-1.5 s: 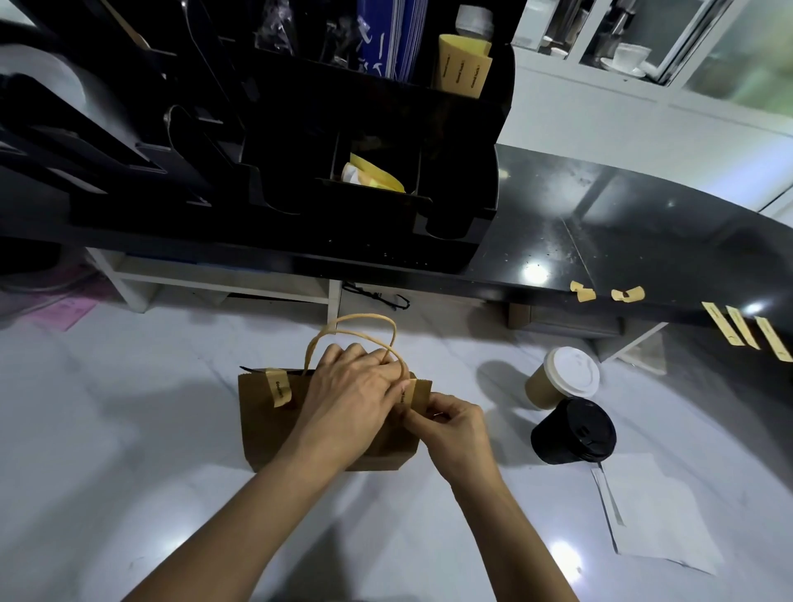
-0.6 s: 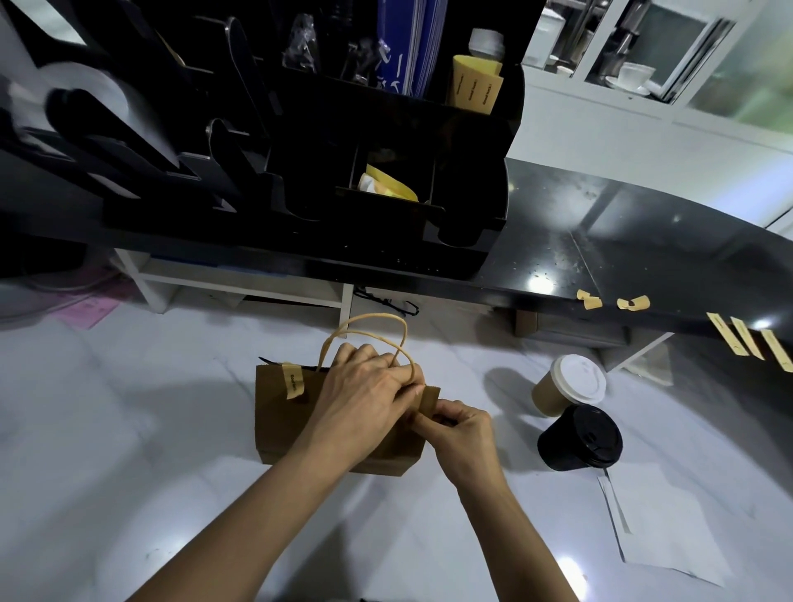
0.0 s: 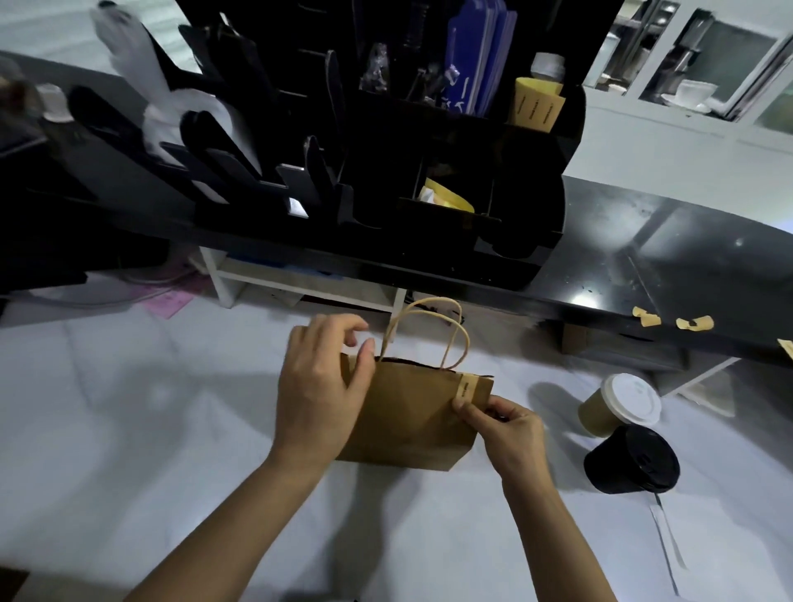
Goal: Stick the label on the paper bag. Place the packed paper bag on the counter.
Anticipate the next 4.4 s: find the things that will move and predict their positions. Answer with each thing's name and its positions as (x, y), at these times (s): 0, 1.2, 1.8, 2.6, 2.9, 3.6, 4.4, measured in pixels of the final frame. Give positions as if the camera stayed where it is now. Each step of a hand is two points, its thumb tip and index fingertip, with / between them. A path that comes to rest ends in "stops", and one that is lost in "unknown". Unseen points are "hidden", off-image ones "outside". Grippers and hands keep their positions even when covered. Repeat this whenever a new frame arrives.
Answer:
brown paper bag sealed with labels: (406, 413) (398, 411) (400, 413) (406, 402) (438, 406) (528, 443) outside
left hand: (371, 344)/(361, 326) (352, 385)/(350, 378) (350, 412)/(327, 381) (358, 396)/(340, 345) (394, 398)/(374, 338) (482, 418)/(468, 352) outside/(681, 538)
right hand: (455, 402)/(460, 401) (455, 401)/(458, 399) (445, 431)/(467, 413) (455, 428)/(495, 388) (491, 447)/(538, 407) (590, 500)/(657, 471) outside

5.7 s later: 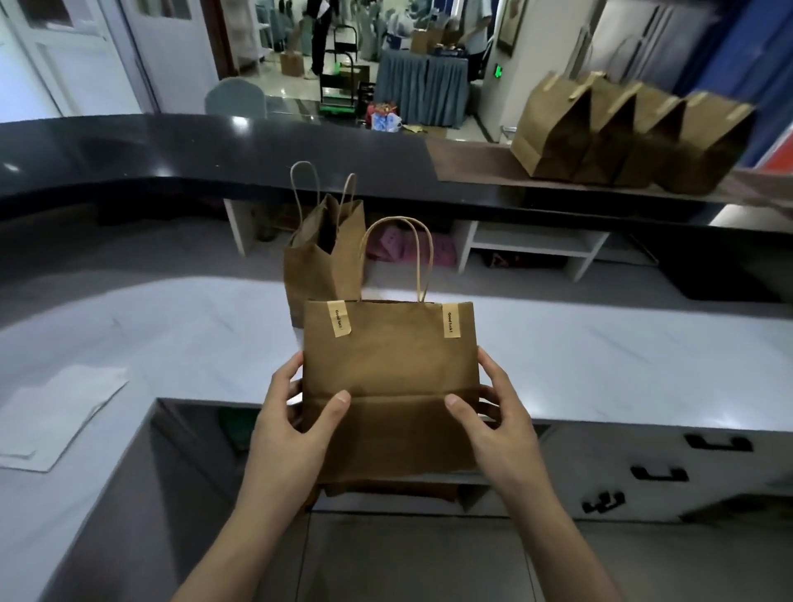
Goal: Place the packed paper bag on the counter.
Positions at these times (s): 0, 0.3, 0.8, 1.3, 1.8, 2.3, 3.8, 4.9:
brown paper bag sealed with labels: (390, 389) (431, 382) (483, 319) (517, 253) (538, 191) (533, 173) (504, 164) (493, 158)
left hand: (345, 392)/(311, 343) (401, 367)/(375, 320) (460, 267)/(447, 233) (490, 191)/(476, 162) (515, 141)/(503, 106) (502, 135)/(503, 103) (507, 161)/(516, 127) (495, 150)/(495, 119)
right hand: (455, 391)/(484, 344) (495, 382)/(527, 346) (536, 306)/(568, 280) (557, 237)/(589, 208) (584, 176)/(617, 146) (572, 165)/(601, 137) (529, 172)/(558, 147) (523, 156)/(543, 134)

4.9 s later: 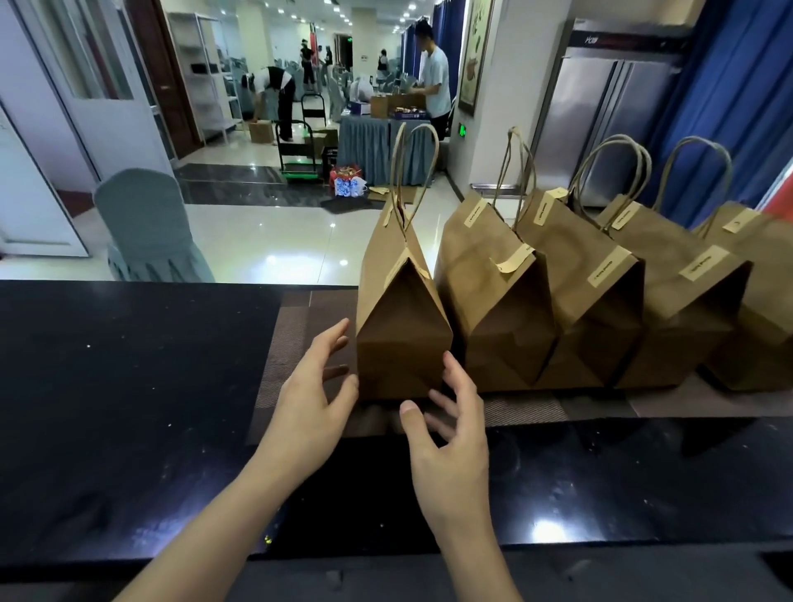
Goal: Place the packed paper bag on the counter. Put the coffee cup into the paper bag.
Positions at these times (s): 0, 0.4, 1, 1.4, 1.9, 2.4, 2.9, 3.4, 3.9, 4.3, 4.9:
left hand: (354, 376)/(345, 316) (281, 413)/(264, 342) outside outside outside outside outside outside unknown
right hand: (407, 404)/(445, 352) (322, 429)/(362, 363) outside/(31, 467) outside outside outside outside outside outside unknown

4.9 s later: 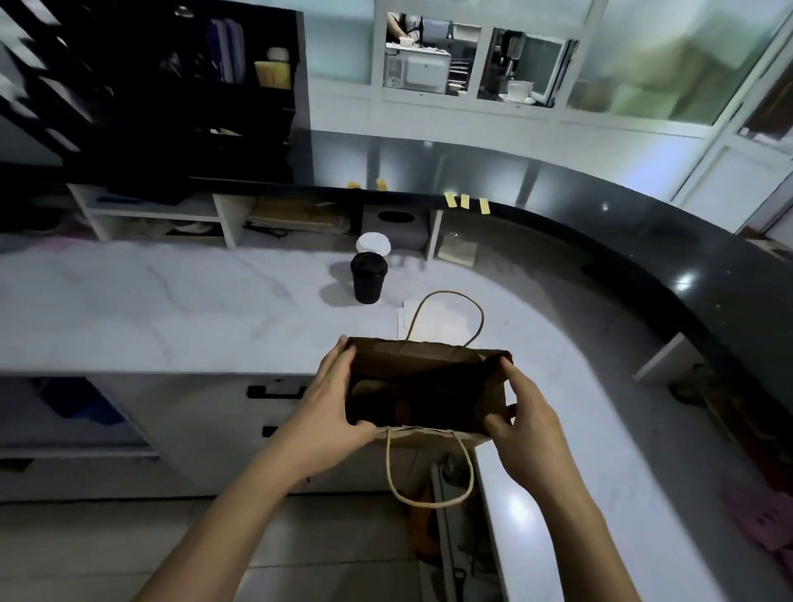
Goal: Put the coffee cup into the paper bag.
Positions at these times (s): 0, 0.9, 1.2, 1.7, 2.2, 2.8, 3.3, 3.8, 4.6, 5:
open brown paper bag: (425, 393) (225, 344) (215, 324) (242, 270) (252, 245) (252, 236) (257, 238) stops
black coffee cup with black lid: (368, 277) (368, 277) (368, 277) (368, 277) (368, 277) (368, 277) (368, 277) (366, 274) (356, 232) (319, 176)
left hand: (371, 420)/(352, 339) (188, 372)/(172, 300) (177, 352)/(162, 285) (206, 288)/(193, 241) (218, 247)/(205, 214) (228, 233)/(208, 203) (230, 238)/(209, 202) (229, 244)/(208, 204) (237, 243)/(211, 204) (240, 242)/(210, 203)
right hand: (492, 418)/(500, 356) (308, 354)/(320, 304) (293, 327)/(304, 281) (302, 277)/(310, 244) (299, 239)/(309, 216) (296, 228)/(300, 211) (307, 216)/(311, 205) (341, 261)/(374, 254) (331, 217)/(361, 206) (291, 164)/(320, 144)

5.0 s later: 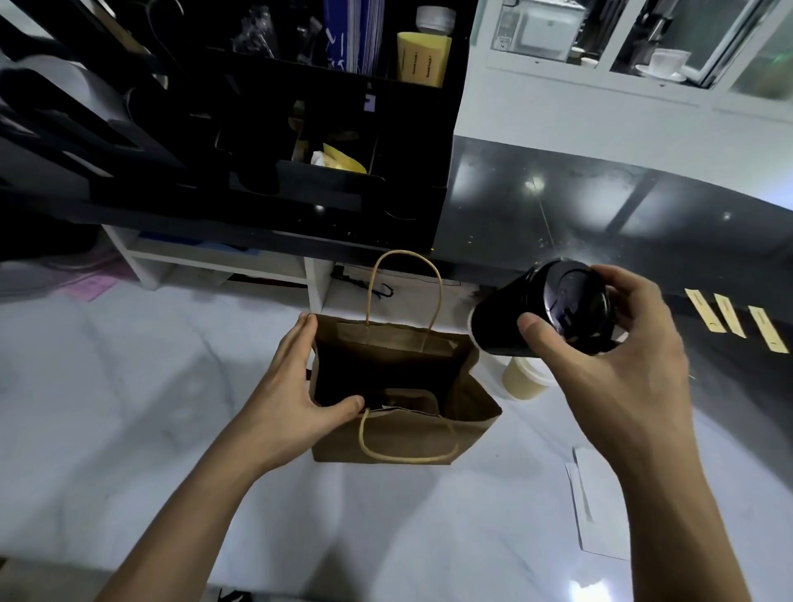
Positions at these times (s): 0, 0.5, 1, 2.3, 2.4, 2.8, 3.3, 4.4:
black coffee cup with black lid: (543, 312) (417, 364) (363, 370) (341, 380) (340, 380) (341, 388) (344, 383) (358, 394)
left hand: (361, 400)/(311, 310) (359, 409)/(309, 311) (357, 415)/(312, 315) (359, 411)/(310, 310) (357, 410)/(308, 311) (359, 413)/(310, 313) (362, 410)/(309, 311) (362, 405)/(359, 336)
right hand: (524, 321)/(582, 267) (390, 399)/(413, 324) (359, 403)/(353, 333) (352, 411)/(323, 350) (354, 412)/(321, 353) (357, 409)/(328, 369) (357, 412)/(328, 353) (529, 344)/(522, 333)

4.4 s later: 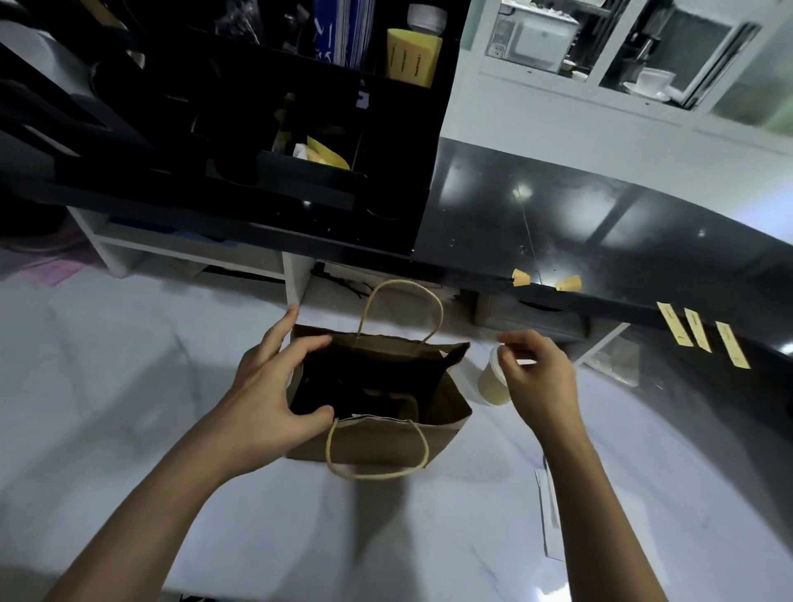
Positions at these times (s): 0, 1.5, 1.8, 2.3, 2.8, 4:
open brown paper bag: (375, 397) (377, 392) (375, 394) (375, 394) (361, 403) (366, 399)
tan coffee cup with white lid: (499, 376) (504, 359) (515, 330) (492, 307) (376, 364) (388, 396)
left hand: (332, 407)/(333, 336) (335, 411)/(315, 316) (335, 410)/(313, 316) (335, 412)/(308, 315) (335, 414)/(307, 314) (336, 425)/(308, 320)
right hand: (505, 350)/(499, 340) (486, 358)/(533, 326) (502, 330)/(548, 289) (505, 314)/(557, 247) (367, 391)/(397, 315) (398, 396)/(390, 350)

